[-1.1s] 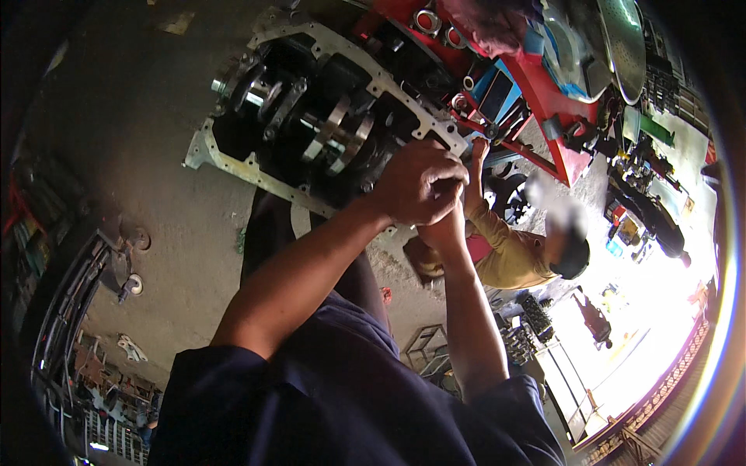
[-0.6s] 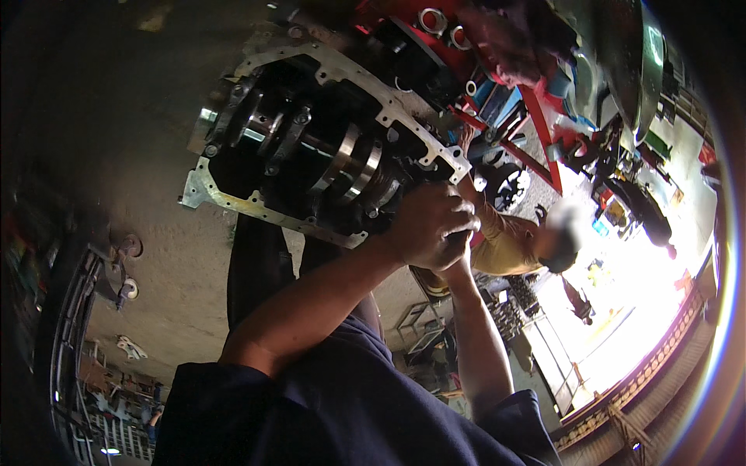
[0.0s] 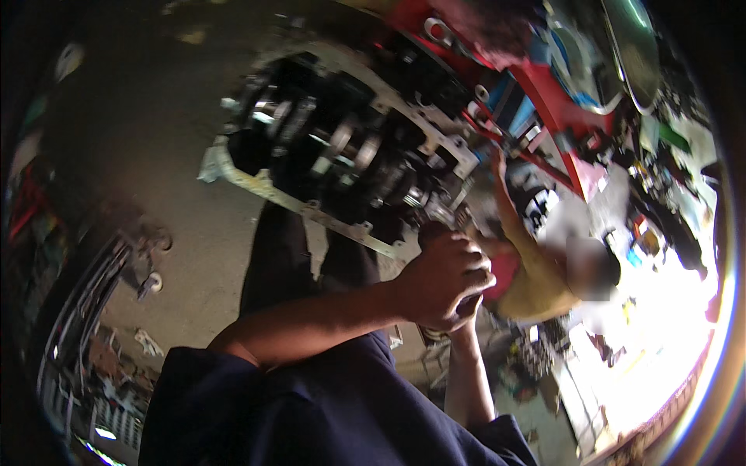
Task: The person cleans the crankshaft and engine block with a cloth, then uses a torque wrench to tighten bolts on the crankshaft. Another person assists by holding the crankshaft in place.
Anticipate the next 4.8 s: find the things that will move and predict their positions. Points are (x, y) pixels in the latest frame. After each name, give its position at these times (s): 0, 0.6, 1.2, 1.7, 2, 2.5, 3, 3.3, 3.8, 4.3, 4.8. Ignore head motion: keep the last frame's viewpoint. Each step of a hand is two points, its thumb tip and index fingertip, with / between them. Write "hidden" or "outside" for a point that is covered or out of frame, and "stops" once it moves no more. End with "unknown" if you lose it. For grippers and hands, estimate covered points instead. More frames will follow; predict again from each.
dark cylindrical piston with metal rings: (452, 277) (319, 118) (304, 111) (304, 112) (288, 106) (312, 95) (344, 101) (372, 110) (348, 113) (338, 114) (361, 106)
left hand: (473, 299)/(487, 279) (306, 101)/(301, 87) (289, 94)/(288, 66) (262, 101)/(261, 80) (260, 117)/(253, 115) (268, 120)/(260, 120) (262, 110)/(256, 108) (263, 110)/(257, 111) (265, 111)/(256, 113) (264, 111)/(260, 107) (219, 122)/(225, 119)
right hand: (464, 280)/(457, 258) (314, 150)/(326, 131) (296, 153)/(319, 111) (282, 142)/(282, 115) (268, 132)/(262, 106) (277, 141)/(286, 122) (335, 129)/(340, 88) (365, 138)/(353, 119) (333, 144)/(339, 97) (325, 143)/(336, 90) (346, 144)/(339, 105)

